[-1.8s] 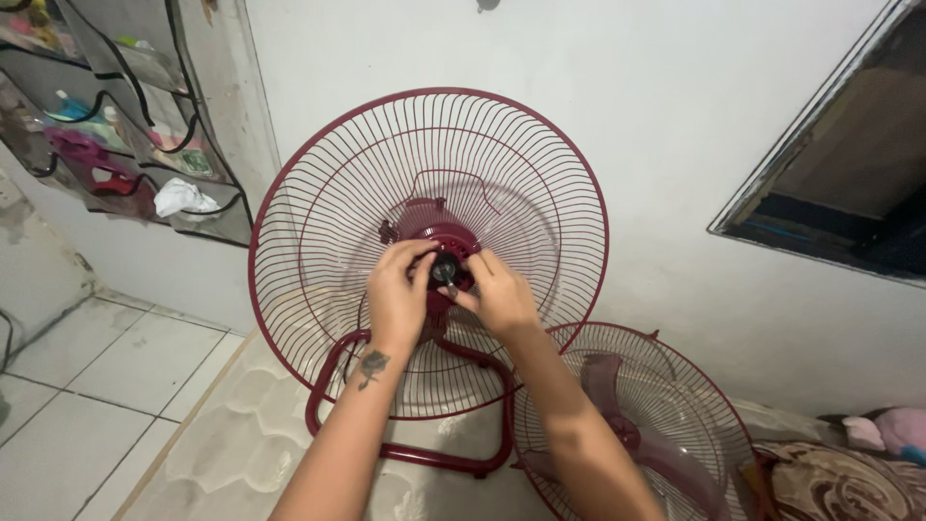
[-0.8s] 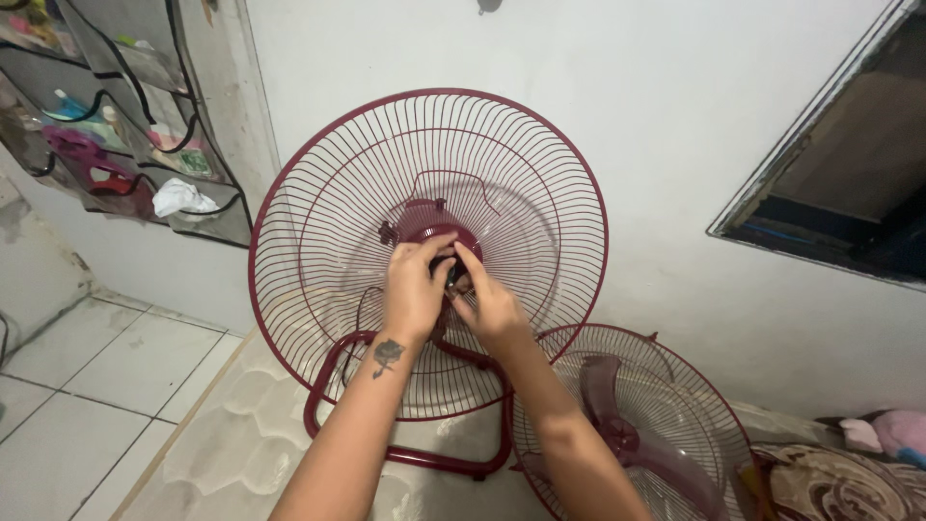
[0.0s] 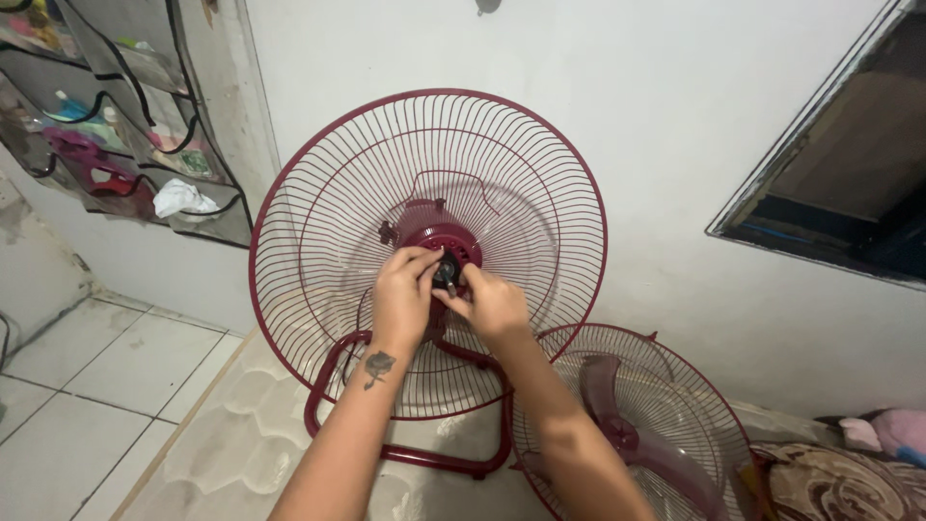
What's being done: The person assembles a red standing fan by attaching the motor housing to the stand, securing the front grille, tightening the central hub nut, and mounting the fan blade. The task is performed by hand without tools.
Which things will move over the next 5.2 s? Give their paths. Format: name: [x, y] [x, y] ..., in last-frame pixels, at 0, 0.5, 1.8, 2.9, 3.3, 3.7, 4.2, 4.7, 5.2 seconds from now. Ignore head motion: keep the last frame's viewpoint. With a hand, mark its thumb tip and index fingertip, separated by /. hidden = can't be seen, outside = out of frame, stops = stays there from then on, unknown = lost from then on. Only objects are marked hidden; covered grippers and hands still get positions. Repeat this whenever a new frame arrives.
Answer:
left hand: [434, 266]/[438, 250] [421, 259]/[419, 248] [430, 278]/[428, 259] [422, 275]/[407, 243] [419, 274]/[410, 249] [415, 270]/[412, 247] [382, 299]/[377, 278] [315, 358]/[276, 348] [316, 358]/[333, 348]
right hand: [439, 291]/[468, 279] [442, 289]/[468, 267] [434, 294]/[464, 278] [445, 297]/[436, 250] [430, 282]/[448, 249] [420, 265]/[452, 260] [437, 298]/[453, 249] [449, 286]/[425, 266] [420, 288]/[443, 259]

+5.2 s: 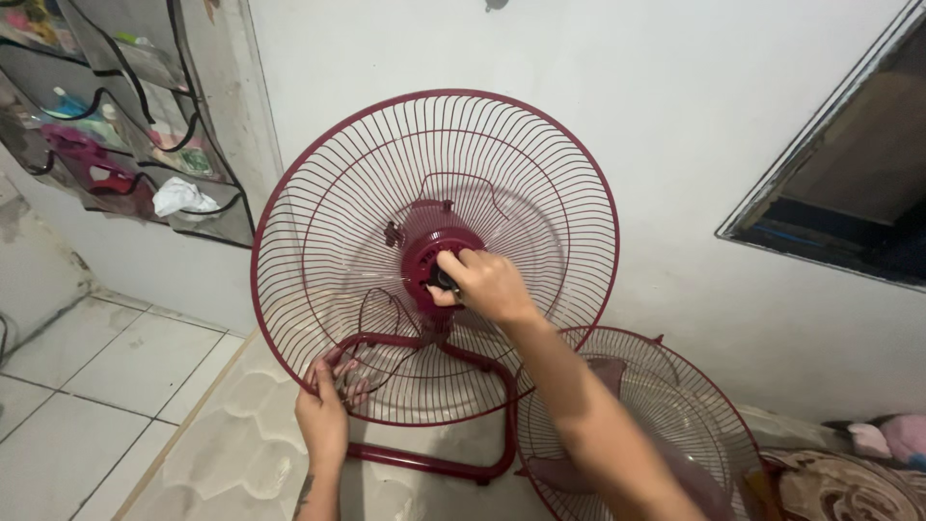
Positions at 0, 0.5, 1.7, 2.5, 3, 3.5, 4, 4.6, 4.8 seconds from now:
translucent maroon fan blade: [625, 431] [625, 431] [630, 455] [782, 378] [675, 400] [541, 355] [538, 464] [520, 439] [525, 437]
left hand: [322, 362]/[339, 352] [320, 361]/[338, 355] [333, 405]/[306, 388] [369, 406]/[320, 365] [444, 378]/[431, 335] [492, 395]/[446, 329] [479, 363]/[460, 316] [468, 339]/[467, 294] [485, 343]/[493, 302]
right hand: [428, 292]/[452, 263] [422, 284]/[456, 266] [633, 485]/[616, 417] [725, 407]/[724, 376] [600, 375]/[540, 358] [484, 358]/[497, 304] [460, 363]/[541, 282] [493, 382]/[551, 310] [508, 385]/[557, 321]

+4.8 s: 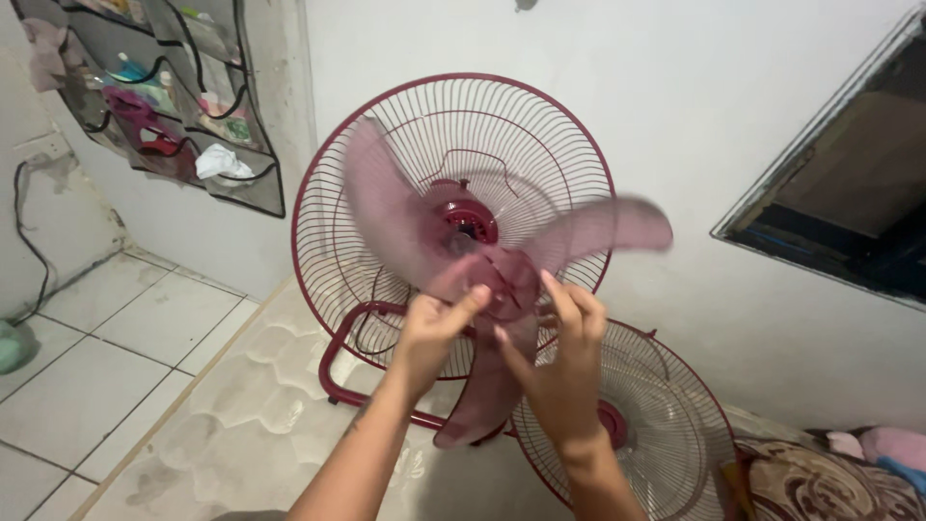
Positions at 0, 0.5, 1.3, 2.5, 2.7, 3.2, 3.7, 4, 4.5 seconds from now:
translucent maroon fan blade: [501, 284] [524, 352] [486, 278] [471, 262] [472, 264] [469, 263] [472, 257] stops
left hand: [483, 290]/[494, 259] [511, 361]/[517, 341] [464, 296]/[470, 268] [419, 349]/[423, 338] [410, 351]/[412, 343] [406, 352]/[409, 338] [401, 348]/[399, 331] [392, 354]/[382, 346] [410, 350]/[403, 335]
right hand: [500, 332]/[547, 275] [520, 387]/[548, 329] [502, 312]/[521, 253] [478, 297]/[477, 238] [478, 298]/[477, 239] [477, 291]/[477, 239] stops

